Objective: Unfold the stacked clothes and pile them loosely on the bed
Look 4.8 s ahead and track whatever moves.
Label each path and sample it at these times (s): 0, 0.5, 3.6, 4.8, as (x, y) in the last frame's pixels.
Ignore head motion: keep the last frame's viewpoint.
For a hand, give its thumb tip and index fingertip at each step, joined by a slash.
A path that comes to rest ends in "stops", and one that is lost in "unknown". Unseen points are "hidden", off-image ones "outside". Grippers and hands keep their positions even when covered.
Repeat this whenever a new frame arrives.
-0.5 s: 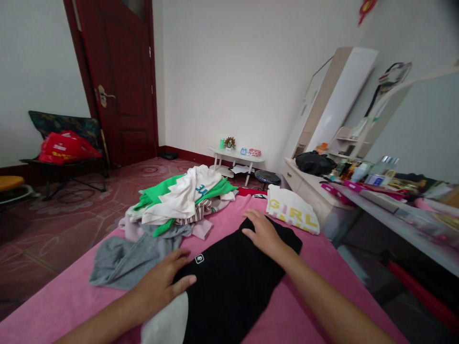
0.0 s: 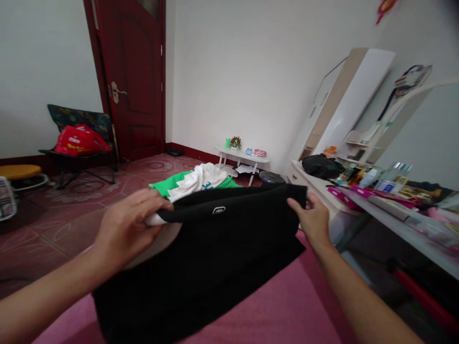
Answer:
black top with white panel: (208, 258) (229, 275) (193, 193) (191, 194)
white T-shirt with GIRL lettering: (275, 200) (275, 200) (275, 200) (291, 205)
left hand: (162, 221)/(170, 217) (173, 313)/(170, 324) (166, 192)/(164, 172) (197, 186)/(199, 176)
right hand: (288, 200)/(293, 197) (301, 247)/(296, 247) (261, 150)/(264, 142) (283, 204)/(286, 200)

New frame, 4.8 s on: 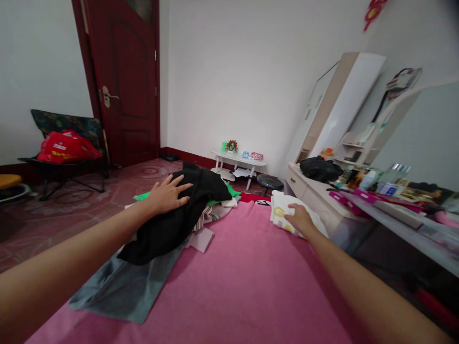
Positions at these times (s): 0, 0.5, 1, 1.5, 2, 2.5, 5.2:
white T-shirt with GIRL lettering: (294, 215) (293, 215) (211, 323) (228, 328) (250, 273) (240, 295) outside
left hand: (190, 196)/(193, 184) (184, 197)/(187, 192) (200, 242)/(210, 236) outside outside (212, 316)/(217, 309) outside
right hand: (285, 213)/(288, 208) (304, 232)/(305, 236) outside (259, 311)/(264, 304) (311, 274)/(310, 272) (288, 291)/(288, 280) (307, 329)/(305, 331)

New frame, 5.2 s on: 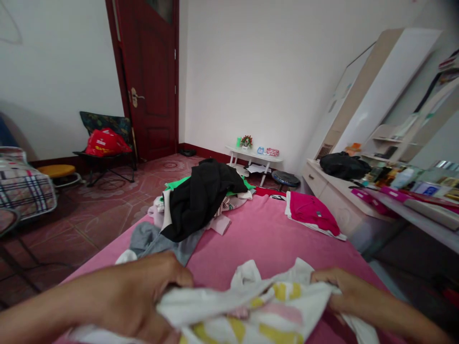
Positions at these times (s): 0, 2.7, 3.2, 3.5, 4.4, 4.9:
white T-shirt with GIRL lettering: (247, 308) (172, 212) stops
magenta top: (313, 212) (252, 268) (248, 288) (204, 238) (213, 179) (208, 181)
plain white top: hidden (311, 214) (311, 214) (311, 214) (305, 212) (261, 285)
left hand: (175, 341)/(182, 310) (165, 284)/(178, 281) (187, 300)/(201, 279) (160, 207)/(176, 201) (215, 202)/(217, 186) (234, 284)/(241, 262)
right hand: (315, 301)/(314, 303) (349, 276)/(348, 262) (304, 296)/(294, 282) (303, 206)/(307, 185) (298, 228)/(301, 227) (271, 255)/(263, 234)

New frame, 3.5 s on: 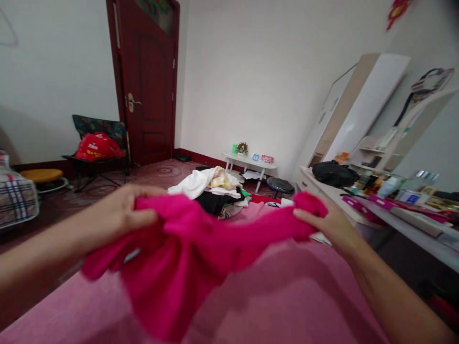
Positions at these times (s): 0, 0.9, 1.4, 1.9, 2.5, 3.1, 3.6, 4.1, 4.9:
magenta top: (201, 248) (210, 186) (204, 189) stops
plain white top: (288, 203) (300, 220) (259, 297) (250, 260) (272, 253) (270, 294) (268, 308) (272, 320) (291, 307)
left hand: (158, 218)/(173, 211) (211, 210)/(214, 194) (231, 297)/(238, 273) (204, 278)/(215, 260) (239, 286)/(240, 268) outside (248, 262)/(246, 248) (243, 263)/(243, 252) (195, 215)/(197, 210)
right hand: (299, 215)/(302, 194) (294, 236)/(297, 235) (268, 265)/(260, 243) (309, 242)/(312, 234) (311, 280)/(312, 272) (306, 289)/(299, 282) (310, 287)/(303, 279) (307, 295)/(298, 279) (375, 307)/(371, 295)

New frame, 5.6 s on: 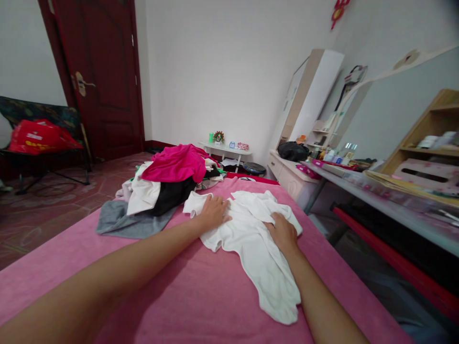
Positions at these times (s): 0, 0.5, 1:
plain white top: (251, 234) (247, 234) (209, 253)
left hand: (232, 218)/(228, 203) (201, 209)/(205, 206) unknown
right hand: (268, 221)/(270, 219) (314, 217)/(308, 219) (284, 212)/(286, 204)

